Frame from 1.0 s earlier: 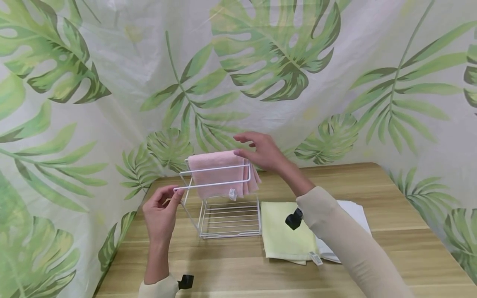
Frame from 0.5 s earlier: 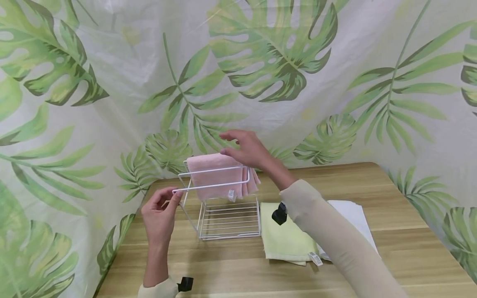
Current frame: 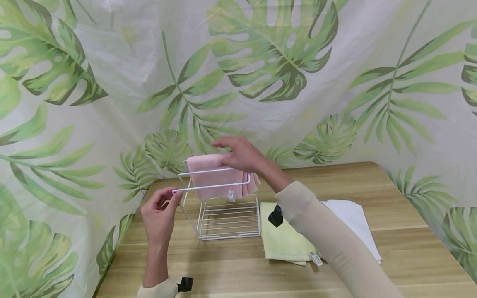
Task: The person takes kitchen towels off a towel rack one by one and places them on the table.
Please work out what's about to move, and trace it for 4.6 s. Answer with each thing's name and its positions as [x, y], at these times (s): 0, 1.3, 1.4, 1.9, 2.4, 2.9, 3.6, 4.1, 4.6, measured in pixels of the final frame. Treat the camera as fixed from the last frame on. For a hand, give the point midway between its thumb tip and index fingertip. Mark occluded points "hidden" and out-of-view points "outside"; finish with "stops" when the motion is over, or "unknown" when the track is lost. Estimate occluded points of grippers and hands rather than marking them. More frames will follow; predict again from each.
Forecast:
pink folded towel: [222, 176] [224, 173] [222, 171] [218, 155] [217, 143] [218, 135] [241, 130] [271, 133] [291, 141]
right hand: [207, 154] [211, 154] [211, 151] [212, 133] [212, 117] [216, 107] [240, 101] [271, 106] [294, 115]

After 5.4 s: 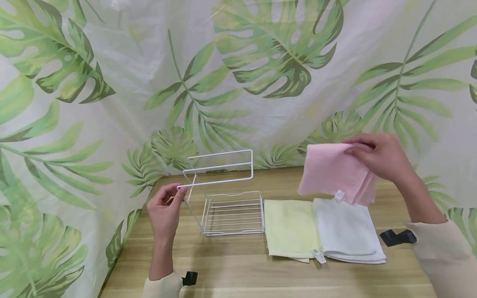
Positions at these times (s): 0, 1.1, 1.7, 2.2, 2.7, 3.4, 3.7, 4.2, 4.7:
pink folded towel: [338, 173] [389, 205] [411, 216] [430, 235] [419, 230] [406, 224] [401, 222] [394, 222] [389, 222]
right hand: [335, 147] [384, 180] [402, 189] [420, 206] unknown

